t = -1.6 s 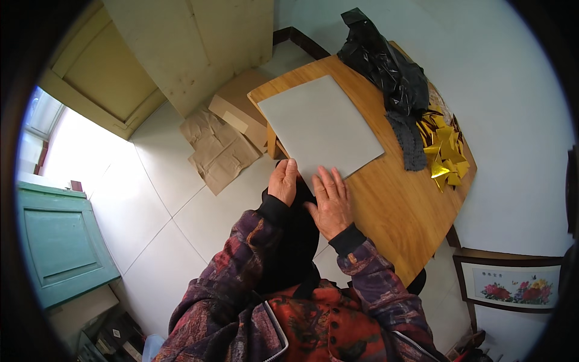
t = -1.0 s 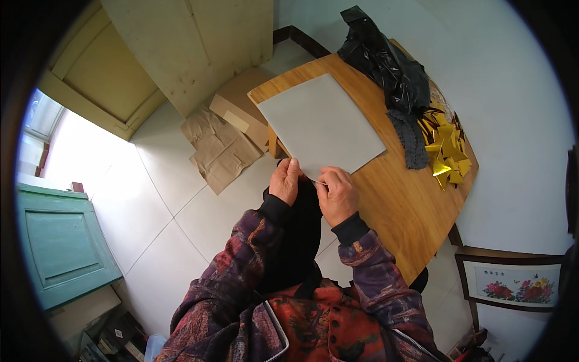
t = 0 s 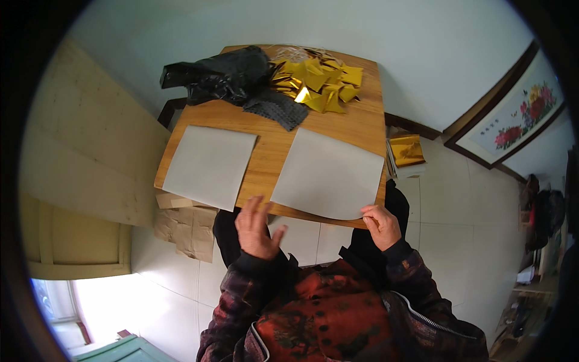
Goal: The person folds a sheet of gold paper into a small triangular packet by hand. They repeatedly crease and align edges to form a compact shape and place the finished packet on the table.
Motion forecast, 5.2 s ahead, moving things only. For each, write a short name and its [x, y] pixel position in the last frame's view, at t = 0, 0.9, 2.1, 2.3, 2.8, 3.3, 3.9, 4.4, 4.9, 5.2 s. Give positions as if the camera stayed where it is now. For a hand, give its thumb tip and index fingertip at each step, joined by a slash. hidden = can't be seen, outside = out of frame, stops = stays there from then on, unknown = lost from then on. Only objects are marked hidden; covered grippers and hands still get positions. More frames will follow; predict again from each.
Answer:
gold foil paper sheet with white back: [327, 176] [326, 200] [326, 200] [327, 199] [328, 197] [328, 199] stops
left hand: [281, 227]/[266, 202] [276, 219]/[278, 217] [276, 193]/[270, 183] [280, 194]/[273, 185] [279, 193]/[274, 179] [278, 193]/[272, 177] [271, 194]/[267, 176] [273, 192]/[270, 177] stops
right hand: [366, 218]/[366, 215] [367, 247]/[367, 220] [374, 202]/[375, 194] stops

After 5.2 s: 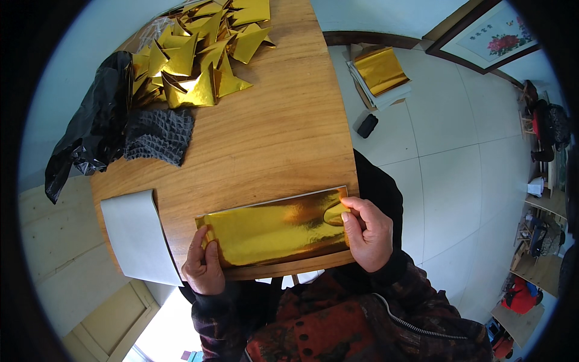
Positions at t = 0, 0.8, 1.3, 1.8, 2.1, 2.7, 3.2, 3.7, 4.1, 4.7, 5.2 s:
left hand: [211, 244]/[202, 228] [221, 244]/[216, 232] [224, 241]/[217, 228] [224, 241]/[218, 229] [216, 242]/[213, 227] [213, 240]/[209, 225] stops

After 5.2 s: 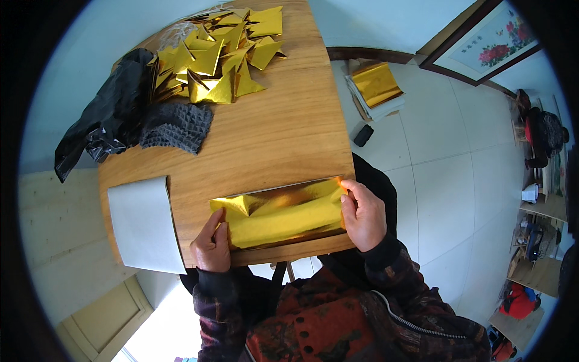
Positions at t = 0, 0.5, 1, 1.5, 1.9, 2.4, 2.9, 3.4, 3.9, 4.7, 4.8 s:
gold foil paper sheet with white back: [280, 214] [279, 210] [279, 202] [274, 197] [277, 202] [277, 202] [276, 207] [278, 203] stops
left hand: [222, 225]/[219, 212] [227, 218]/[223, 205] [226, 207]/[223, 196] [298, 221]/[297, 201] [304, 251]/[286, 220] [257, 259]/[230, 237] [332, 250]/[316, 211] [270, 249]/[253, 224] [275, 248]/[249, 219] [260, 224]/[227, 202] [261, 224]/[226, 203]
right hand: [344, 198]/[345, 184] [338, 202]/[342, 179] [329, 212]/[339, 177] [329, 212]/[338, 174] [328, 217]/[340, 173] [329, 217]/[339, 174] [327, 218]/[338, 177] [341, 215]/[339, 172] [350, 219]/[337, 170] [346, 234]/[340, 176] [344, 232]/[341, 176]

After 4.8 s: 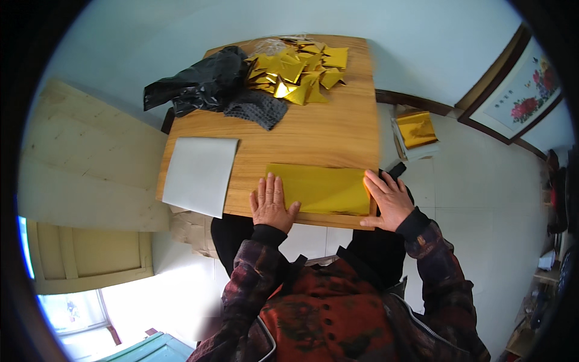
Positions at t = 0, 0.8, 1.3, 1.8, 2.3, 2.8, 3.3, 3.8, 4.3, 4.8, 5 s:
gold foil paper sheet with white back: [318, 188] [316, 186] [316, 188] [313, 190] [304, 195] [303, 196] [300, 188] stops
left hand: [296, 204]/[275, 178] [294, 203]/[272, 177] [290, 199]/[273, 169] [325, 242]/[332, 204] [311, 234]/[323, 210] [313, 237]/[327, 217] [318, 234]/[327, 204] [283, 194]/[272, 168] [311, 190]/[305, 159] [317, 232]/[323, 198] [318, 229]/[323, 198]
right hand: [362, 224]/[368, 178] [311, 200]/[332, 167] [334, 242]/[345, 208] [341, 239]/[351, 212] [334, 245]/[342, 213] [336, 248]/[344, 214] [329, 237]/[331, 198] [329, 244]/[331, 200] [329, 239]/[327, 199] [333, 231]/[327, 199] [341, 227]/[331, 197]

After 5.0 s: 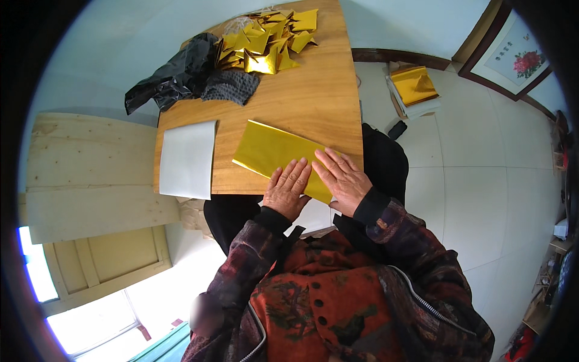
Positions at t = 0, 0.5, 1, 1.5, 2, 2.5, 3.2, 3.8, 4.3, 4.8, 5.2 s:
left hand: [309, 199]/[308, 165] [309, 200]/[306, 159] [308, 200]/[310, 179] [302, 192]/[306, 186] [299, 169]/[294, 174] [299, 166]/[291, 171] [299, 169]/[293, 171] [301, 168]/[291, 172] [302, 166]/[292, 170] [302, 161]/[291, 167] [301, 160]/[291, 165]
right hand: [332, 194]/[316, 164] [328, 197]/[323, 158] [344, 202]/[343, 166] [353, 188]/[350, 165] [349, 167]/[354, 166] [345, 164]/[355, 165] [348, 165]/[356, 166] [349, 165]/[356, 165] [349, 162]/[356, 162] [348, 158]/[354, 158] [324, 180]/[328, 159]

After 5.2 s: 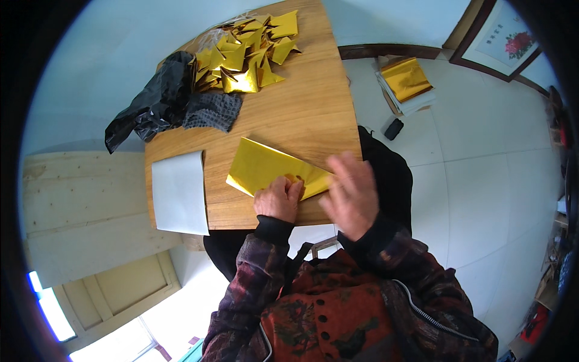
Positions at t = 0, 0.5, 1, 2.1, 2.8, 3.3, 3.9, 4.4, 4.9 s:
left hand: [297, 183]/[287, 190] [296, 180]/[285, 187] [297, 177]/[285, 184] [296, 179]/[284, 187] [296, 178]/[283, 187] [291, 180]/[287, 181] [310, 221]/[301, 193] [298, 215]/[295, 195] [295, 214]/[295, 195]
right hand: [324, 205]/[327, 184] [302, 225]/[307, 183] [327, 218]/[331, 182] [313, 229]/[313, 190] [320, 229]/[323, 185] [328, 225]/[314, 191] [333, 218]/[316, 189] [306, 234]/[299, 194] [345, 217]/[351, 172]

